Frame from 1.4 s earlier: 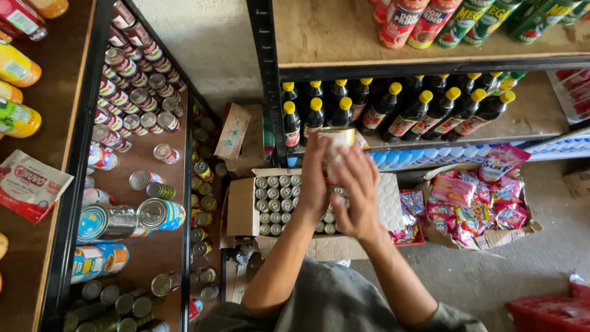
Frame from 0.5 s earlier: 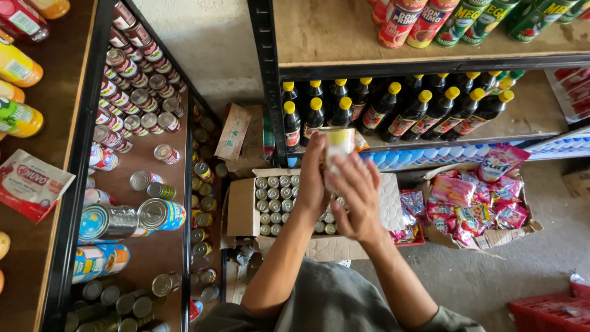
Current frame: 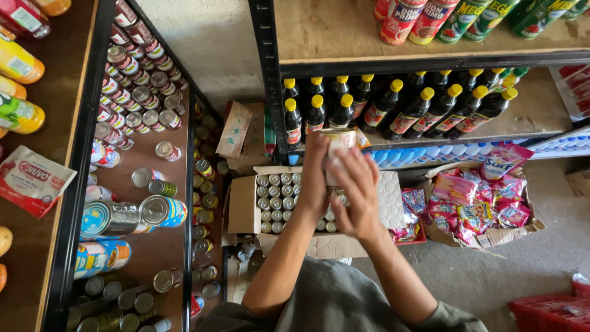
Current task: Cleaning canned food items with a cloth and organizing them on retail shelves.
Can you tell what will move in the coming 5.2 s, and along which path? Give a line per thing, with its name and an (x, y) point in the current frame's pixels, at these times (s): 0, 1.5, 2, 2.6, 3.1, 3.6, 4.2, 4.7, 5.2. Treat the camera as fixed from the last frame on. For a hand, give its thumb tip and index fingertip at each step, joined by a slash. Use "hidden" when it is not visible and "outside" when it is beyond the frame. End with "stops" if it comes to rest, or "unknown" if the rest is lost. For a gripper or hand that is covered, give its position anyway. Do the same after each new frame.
white-labelled tuna can: (339, 155) (341, 144) (344, 132) (334, 125) (334, 134) (345, 152) (354, 155) (357, 162) (316, 162)
small white wiping cloth: (336, 155) (357, 122) (361, 108) (345, 146) (350, 150) (372, 143) (376, 163) (368, 155) (322, 175)
left hand: (329, 136)/(336, 135) (337, 127)/(351, 127) (344, 111)/(357, 115) (326, 112)/(346, 112) (324, 120)/(335, 107) (358, 165)/(355, 130) (356, 148)/(363, 137) (361, 156)/(368, 145) (316, 162)/(320, 144)
right hand: (330, 199)/(328, 164) (343, 173)/(345, 131) (347, 164)/(348, 120) (331, 193)/(327, 158) (345, 186)/(342, 152) (368, 152)/(374, 135) (378, 162)/(373, 161) (366, 153)/(362, 154) (324, 179)/(316, 184)

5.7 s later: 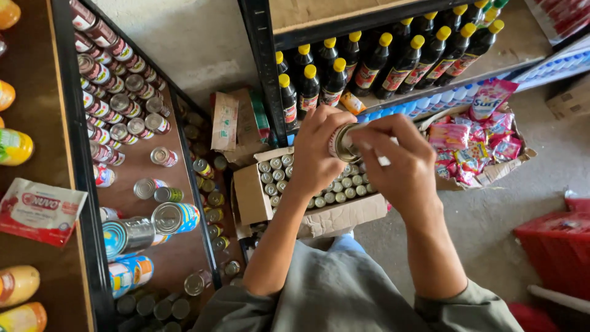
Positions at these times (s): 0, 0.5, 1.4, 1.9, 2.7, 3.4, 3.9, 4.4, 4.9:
white-labelled tuna can: (345, 142) (440, 140) (506, 162) (410, 134) (383, 123) (367, 112) (372, 127) (382, 137) (387, 142)
small white wiping cloth: (363, 146) (461, 140) (530, 172) (446, 140) (406, 123) (433, 118) (414, 131) (419, 158) (435, 152)
left hand: (346, 141)/(353, 122) (433, 139)/(458, 120) (488, 173)/(533, 149) (412, 133)/(424, 114) (393, 126)/(396, 100) (389, 110)/(368, 92) (360, 104)/(380, 110) (364, 115)/(392, 122) (370, 122)/(390, 129)
right hand: (362, 132)/(353, 133) (459, 141)/(459, 141) (523, 173)/(520, 175) (437, 132)/(438, 133) (408, 123)/(408, 123) (443, 109)/(443, 104) (414, 132)/(399, 134) (406, 155)/(399, 162) (436, 143)/(428, 151)

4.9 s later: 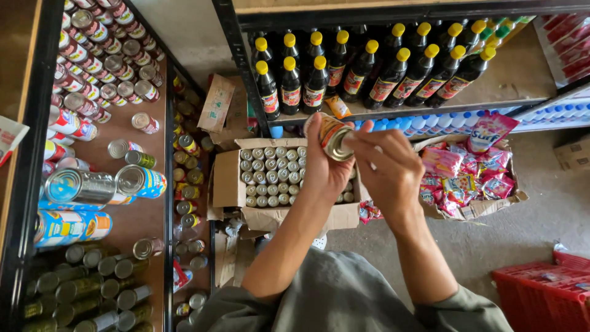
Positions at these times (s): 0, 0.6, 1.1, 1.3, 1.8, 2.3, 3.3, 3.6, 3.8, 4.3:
white-labelled tuna can: (335, 137) (339, 138) (342, 137) stops
small white wiping cloth: (355, 147) (354, 150) (355, 154) (349, 156) (354, 157) (355, 156) (350, 159) (357, 156) (353, 155) (347, 160)
left hand: (319, 114)/(341, 126) (322, 114)/(347, 127) (326, 114)/(355, 127) (328, 114)/(360, 127) (330, 114)/(363, 127) (335, 113)/(367, 126) (332, 110)/(362, 123) (329, 112)/(360, 123) (329, 112)/(356, 124) (330, 115)/(361, 126)
right hand: (357, 138)/(347, 144) (358, 148)/(350, 155) (358, 152)/(350, 159) (353, 154)/(345, 162) (354, 156)/(345, 165) (359, 150)/(348, 161) (356, 156)/(346, 164) (363, 152)/(354, 163) (359, 154)/(349, 163) (352, 159)/(343, 169)

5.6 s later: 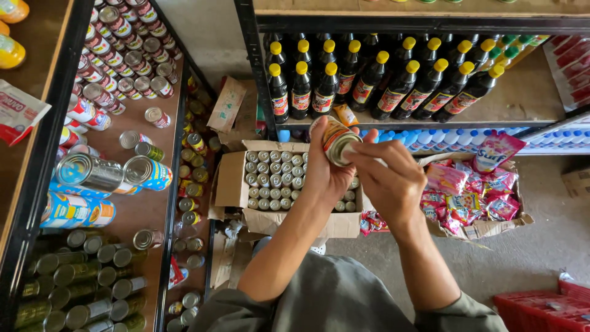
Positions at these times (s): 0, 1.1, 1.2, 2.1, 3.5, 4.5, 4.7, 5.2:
white-labelled tuna can: (337, 141) (321, 104) (312, 93) outside outside hidden hidden hidden
small white wiping cloth: (352, 151) (320, 103) (302, 101) outside outside (333, 25) (343, 92) (352, 155)
left hand: (325, 116)/(347, 132) (318, 77)/(334, 94) (309, 61)/(328, 81) outside outside (319, 25)/(316, 10) (315, 93)/(317, 81) (317, 180)/(312, 173)
right hand: (356, 150)/(346, 160) (317, 93)/(307, 104) (303, 99)/(292, 102) outside outside (338, 25)/(332, 19) (347, 96)/(347, 85) (353, 157)/(354, 151)

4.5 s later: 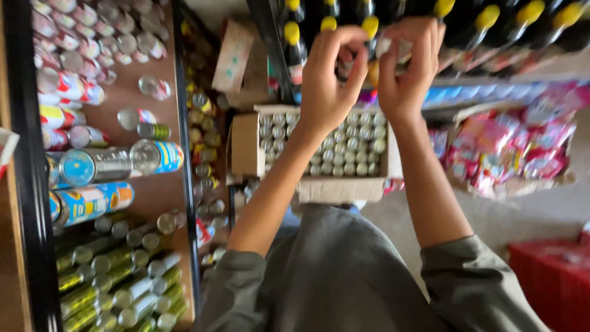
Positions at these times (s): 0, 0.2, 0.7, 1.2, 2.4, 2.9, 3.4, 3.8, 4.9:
small white wiping cloth: (387, 44) (385, 104) (383, 149) (379, 153) (395, 122) (390, 119) (422, 97) (414, 93) (388, 129)
white-labelled tuna can: hidden hidden (334, 156) (336, 158) (380, 88) (373, 92) (398, 105) (389, 103) (379, 99)
left hand: (367, 50)/(366, 33) (349, 108)/(352, 96) (338, 164)/(334, 155) (340, 165)/(335, 152) (374, 60)/(390, 47) (388, 71)/(372, 54) (412, 88)/(415, 77) (391, 79)/(396, 65) (381, 75)/(381, 62)
right hand: (395, 42)/(387, 36) (389, 108)/(391, 97) (384, 152)/(385, 146) (382, 156)/(382, 148) (397, 121)/(388, 123) (394, 118)/(386, 121) (429, 93)/(426, 92) (415, 96)/(407, 96) (381, 129)/(373, 131)

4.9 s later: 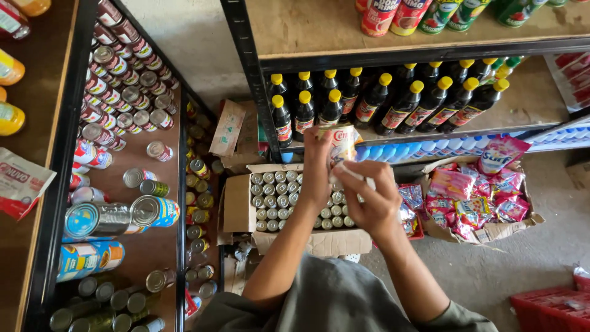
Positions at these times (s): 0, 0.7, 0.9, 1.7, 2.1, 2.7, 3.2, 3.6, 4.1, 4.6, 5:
small white wiping cloth: (348, 172) (353, 156) (356, 171) (339, 176) (338, 177) (363, 162) (434, 172) (509, 228) (508, 225) (439, 197) (381, 163)
white-labelled tuna can: (339, 151) (345, 153) (345, 150) (336, 148) (336, 153) (354, 152) (411, 185) (474, 231) (483, 229) (425, 183) (367, 166)
left hand: (335, 130)/(337, 124) (341, 135)/(351, 121) (339, 141)/(345, 128) (333, 130)/(335, 118) (339, 137)/(342, 128) (358, 127)/(346, 118) (413, 164)/(422, 167) (485, 208)/(487, 217) (503, 214)/(500, 220) (425, 161)/(432, 160) (366, 148)/(377, 143)
right hand: (343, 174)/(335, 175) (350, 158)/(346, 159) (353, 169)/(348, 171) (340, 177)/(335, 176) (345, 175)/(341, 177) (366, 153)/(364, 154) (436, 175)/(435, 174) (508, 229)/(513, 227) (509, 228)/(516, 225) (435, 186)/(438, 184) (378, 160)/(377, 159)

